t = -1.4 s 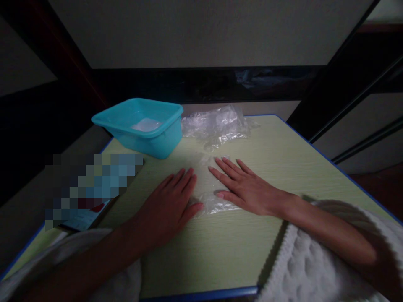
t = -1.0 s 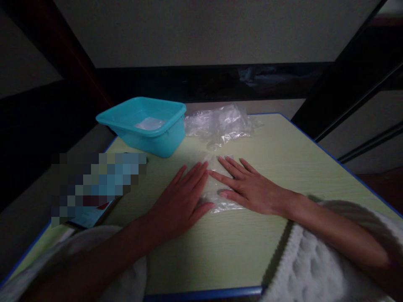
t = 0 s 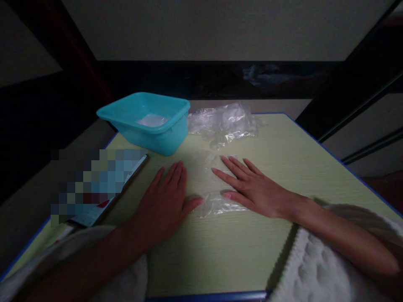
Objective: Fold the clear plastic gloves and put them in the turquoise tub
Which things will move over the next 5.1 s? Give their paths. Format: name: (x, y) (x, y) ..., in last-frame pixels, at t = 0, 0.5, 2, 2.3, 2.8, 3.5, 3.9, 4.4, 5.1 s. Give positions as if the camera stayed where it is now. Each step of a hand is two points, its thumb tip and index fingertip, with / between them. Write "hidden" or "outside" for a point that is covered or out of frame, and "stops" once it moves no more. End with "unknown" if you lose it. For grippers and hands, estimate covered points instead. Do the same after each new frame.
clear plastic glove: (213, 185) (214, 185) (217, 185) (217, 184) (214, 182) (217, 179) (217, 172) (217, 173) (220, 174)
left hand: (199, 197)/(186, 172) (192, 181)/(199, 168) (189, 183)/(198, 173) (190, 183)/(197, 173) (186, 180)/(196, 174) (184, 182)/(196, 177) (186, 186)/(196, 170) (189, 182)/(198, 171) (192, 185)/(193, 166)
right hand: (222, 196)/(212, 171) (222, 196)/(214, 168) (246, 208)/(234, 200) (245, 200)/(235, 198) (242, 188)/(231, 187) (246, 182)/(239, 185) (245, 175)/(251, 182) (244, 178)/(249, 184) (237, 173)/(245, 177)

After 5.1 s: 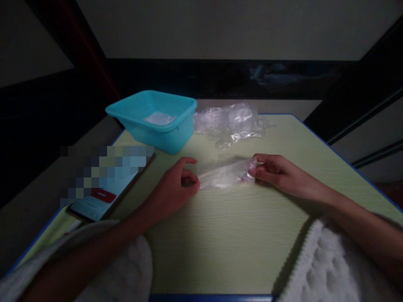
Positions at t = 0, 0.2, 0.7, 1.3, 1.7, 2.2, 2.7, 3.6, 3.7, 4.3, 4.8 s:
clear plastic glove: (225, 174) (226, 177) (224, 176) (227, 191) stops
left hand: (198, 184)/(198, 166) (197, 189)/(199, 167) (202, 191)/(199, 163) (205, 206)/(205, 174) (218, 174)/(222, 172) (215, 174)/(223, 176) (203, 181)/(208, 190) (206, 174)/(209, 170) (205, 173)/(209, 176) stops
right hand: (244, 173)/(251, 178) (243, 177)/(252, 176) (244, 174)/(247, 161) (246, 183)/(245, 166) (246, 184)/(244, 166) (243, 181)/(241, 165) (247, 180)/(244, 165) (246, 178)/(242, 164) (246, 178)/(242, 164) (248, 177)/(244, 165) (249, 173)/(243, 160)

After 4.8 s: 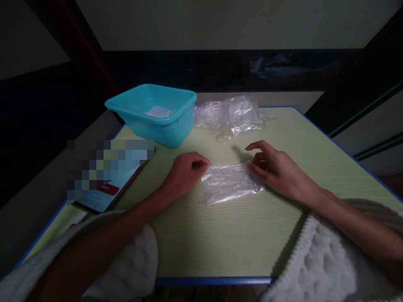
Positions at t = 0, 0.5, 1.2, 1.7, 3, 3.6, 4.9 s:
clear plastic glove: (230, 183) (230, 182) (224, 182) (219, 175) (224, 174) stops
left hand: (204, 166)/(210, 168) (203, 166)/(209, 169) (203, 167)/(210, 169) (196, 153)/(202, 149) (237, 202)/(219, 166) (231, 199)/(213, 167) (219, 191)/(218, 179)
right hand: (249, 165)/(244, 152) (254, 164)/(246, 150) (226, 195)/(223, 166) (218, 189)/(219, 161) (218, 193)/(223, 162) (231, 194)/(233, 160) (243, 185)/(236, 185)

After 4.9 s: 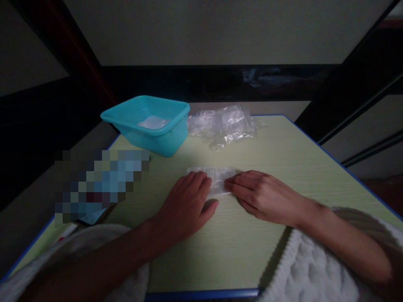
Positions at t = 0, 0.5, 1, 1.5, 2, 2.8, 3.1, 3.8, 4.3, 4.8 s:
clear plastic glove: (218, 181) (217, 180) (215, 177) (214, 175) (214, 178) (210, 185) (207, 189) (207, 188) (209, 190) (210, 190)
left hand: (211, 200)/(211, 188) (206, 191)/(209, 188) (196, 183)/(199, 190) (195, 176)/(193, 182) (193, 181)/(195, 184) (188, 172)/(195, 178) (186, 170)/(190, 154) (190, 169)/(181, 144) (197, 185)/(190, 158) (199, 188)/(194, 162)
right hand: (234, 194)/(228, 194) (230, 189)/(230, 192) (234, 186)/(232, 190) (232, 173)/(233, 175) (234, 180)/(232, 180) (217, 215)/(216, 216) (220, 224)/(214, 213) (213, 234)/(205, 199) (223, 199)/(220, 182) (222, 198)/(218, 180)

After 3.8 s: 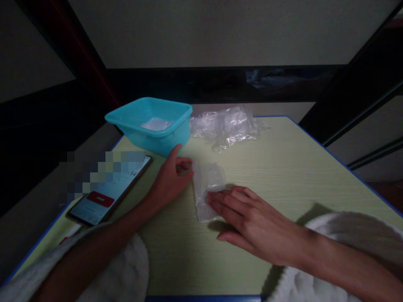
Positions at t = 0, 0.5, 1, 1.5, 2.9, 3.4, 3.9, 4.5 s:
left hand: (193, 171)/(183, 146) (199, 187)/(193, 160) (202, 190)/(197, 164) (207, 196)/(198, 172) (206, 196)/(198, 172) (210, 198)/(212, 172) (217, 211)/(215, 181) (220, 216)/(215, 182)
right hand: (216, 237)/(207, 202) (226, 201)/(222, 184) (225, 200)/(220, 182) (225, 200)/(219, 180) (224, 200)/(214, 181) (223, 202)/(216, 182) (224, 202)/(217, 180) (230, 214)/(228, 213)

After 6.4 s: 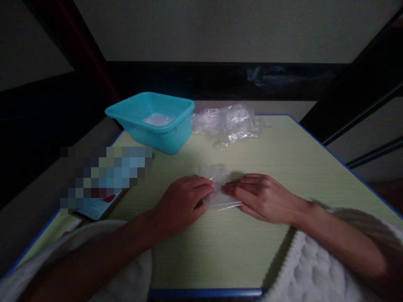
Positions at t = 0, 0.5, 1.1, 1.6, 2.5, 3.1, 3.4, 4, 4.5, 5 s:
clear plastic glove: (217, 188) (218, 178) (217, 175) (216, 176) (215, 178) (214, 179) (218, 180) (215, 184) stops
left hand: (202, 196)/(214, 194) (207, 185)/(209, 187) (205, 183)/(203, 157) (204, 181)/(201, 154) (206, 186)/(199, 158) (197, 181)/(204, 165) (213, 195)/(218, 174) (221, 206)/(216, 175) (220, 210)/(215, 176) (221, 212)/(215, 176)
right hand: (234, 199)/(229, 198) (230, 179)/(239, 188) (227, 177)/(231, 165) (227, 177)/(227, 161) (228, 177)/(223, 161) (226, 176)/(219, 162) (225, 175)/(217, 161) (213, 206)/(210, 171) (216, 210)/(211, 172) (216, 211)/(212, 173)

